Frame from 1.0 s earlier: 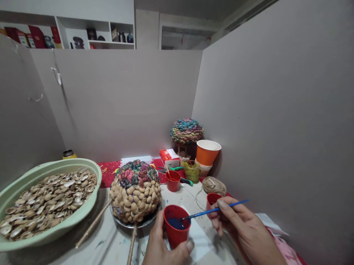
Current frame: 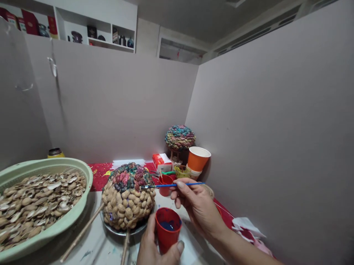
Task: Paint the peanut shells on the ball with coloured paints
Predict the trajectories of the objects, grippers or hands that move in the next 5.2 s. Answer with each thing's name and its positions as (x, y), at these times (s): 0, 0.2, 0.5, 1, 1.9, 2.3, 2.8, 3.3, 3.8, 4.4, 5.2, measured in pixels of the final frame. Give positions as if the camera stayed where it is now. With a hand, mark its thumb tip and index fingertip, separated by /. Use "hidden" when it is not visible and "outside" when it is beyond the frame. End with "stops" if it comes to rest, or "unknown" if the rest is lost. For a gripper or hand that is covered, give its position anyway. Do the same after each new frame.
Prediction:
blue paintbrush: (173, 185) (176, 185) (182, 187) (178, 186) (185, 187) (186, 186) (186, 186) (187, 185) (189, 184) (193, 186) (193, 183)
left hand: (175, 243)/(164, 212) (176, 242)/(163, 213) (175, 240)/(161, 212) (176, 240)/(160, 213) (180, 237)/(164, 211) stops
right hand: (177, 182)/(174, 185) (179, 181)/(176, 185) (187, 182)/(183, 187) (184, 182)/(180, 186) (189, 186)/(181, 185) (190, 185)/(180, 184) (190, 185)/(180, 184) (190, 183)/(183, 183) (192, 181)/(187, 182) (193, 181)/(191, 183) (196, 176)/(189, 181)

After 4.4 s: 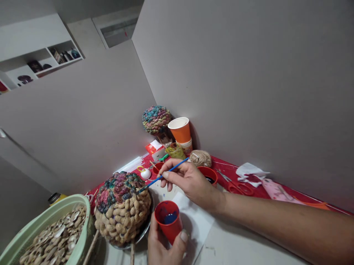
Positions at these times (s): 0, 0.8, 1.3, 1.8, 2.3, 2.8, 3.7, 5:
blue paintbrush: (162, 177) (162, 173) (162, 170) (163, 171) (164, 171) (164, 170) (167, 167) (161, 177)
left hand: (179, 229)/(165, 209) (182, 228)/(166, 210) (181, 228)/(165, 210) (181, 229)/(165, 211) (181, 228)/(164, 209) (183, 229)/(167, 211) (184, 234)/(166, 213) (188, 237)/(171, 211)
right hand: (159, 172)/(160, 175) (158, 167)/(161, 172) (159, 166)/(161, 170) (160, 164)/(163, 168) (160, 166)/(163, 169) (161, 165)/(164, 168) (162, 163)/(165, 165) (157, 175)/(155, 177)

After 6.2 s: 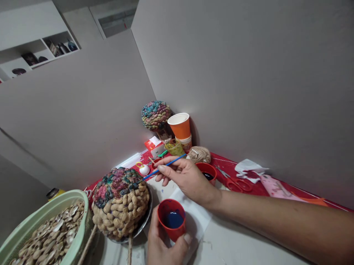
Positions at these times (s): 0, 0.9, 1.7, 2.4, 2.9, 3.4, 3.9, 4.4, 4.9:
small red cup of blue paint: (172, 219) (167, 218) (163, 217) (161, 218) (159, 217) (163, 218) stops
blue paintbrush: (160, 169) (165, 197) (159, 182) (161, 180) (159, 176) (155, 170) (156, 175) (162, 172) (161, 174)
left hand: (187, 234)/(170, 207) (177, 228)/(161, 204) (174, 223)/(157, 206) (169, 225)/(154, 206) (167, 227)/(152, 207) (173, 227)/(156, 207) stops
right hand: (156, 167)/(156, 167) (164, 200)/(160, 207) (149, 176)/(160, 180) (150, 170)/(163, 173) (152, 166)/(161, 170) (150, 169)/(152, 170) (149, 176)/(150, 176) (154, 173)/(150, 173) (154, 173)/(151, 177)

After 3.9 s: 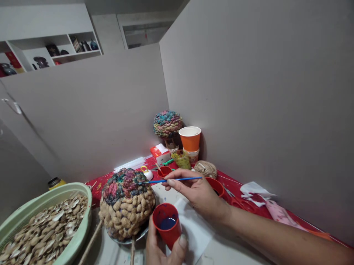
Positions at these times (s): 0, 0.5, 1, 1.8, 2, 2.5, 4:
blue paintbrush: (171, 180) (178, 178) (177, 180) (191, 183) (183, 198) (181, 193) (166, 195)
left hand: (177, 234)/(157, 212) (176, 233)/(158, 211) (177, 234)/(159, 212) (177, 233)/(157, 213) (176, 235)/(157, 211) (176, 232)/(156, 212) (184, 241)/(168, 211)
right hand: (166, 180)/(164, 180) (171, 178)/(165, 178) (171, 178)/(166, 181) (182, 176)/(184, 190) (174, 198)/(180, 214) (170, 191)/(178, 202) (159, 197)/(156, 196)

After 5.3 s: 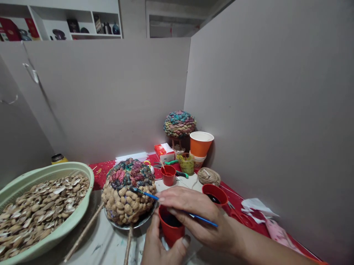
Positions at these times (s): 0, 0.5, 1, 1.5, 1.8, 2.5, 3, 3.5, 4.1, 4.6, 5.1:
small red cup of blue paint: (172, 227) (172, 228) (172, 228) (174, 224) (174, 224) (174, 224) (174, 224) (173, 222) (173, 221) (167, 219) (162, 219)
blue paintbrush: (174, 208) (177, 211) (180, 214) (185, 195) (183, 185) (185, 187) (185, 188) (198, 181) (192, 203) (193, 180) (191, 179)
left hand: (183, 235)/(169, 207) (184, 235)/(170, 207) (184, 233)/(171, 207) (185, 238)/(171, 207) (185, 238)/(171, 208) (184, 239)/(173, 209) (183, 238)/(171, 207) (185, 236)/(172, 208) (182, 235)/(169, 207) (179, 230)/(161, 208) (175, 231)/(157, 208)
right hand: (174, 210)/(158, 204) (177, 215)/(159, 209) (180, 218)/(160, 211) (180, 195)/(171, 195) (181, 185)/(172, 185) (182, 188)/(173, 187) (182, 189)/(174, 187) (192, 180)/(184, 182) (187, 208)/(183, 213) (186, 176)/(188, 174) (188, 169)/(189, 169)

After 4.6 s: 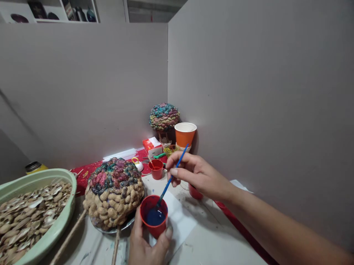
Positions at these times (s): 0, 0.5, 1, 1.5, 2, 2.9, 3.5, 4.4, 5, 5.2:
blue paintbrush: (173, 175) (172, 173) (156, 177) (159, 177) (162, 178) (168, 226) (166, 187) (167, 175) (168, 172) (166, 177)
right hand: (166, 172)/(168, 169) (169, 164)/(170, 163) (160, 172)/(157, 173) (157, 177)/(154, 176) (157, 180)/(153, 178) (168, 234)/(147, 226) (162, 187)/(156, 188) (163, 174)/(159, 174) stops

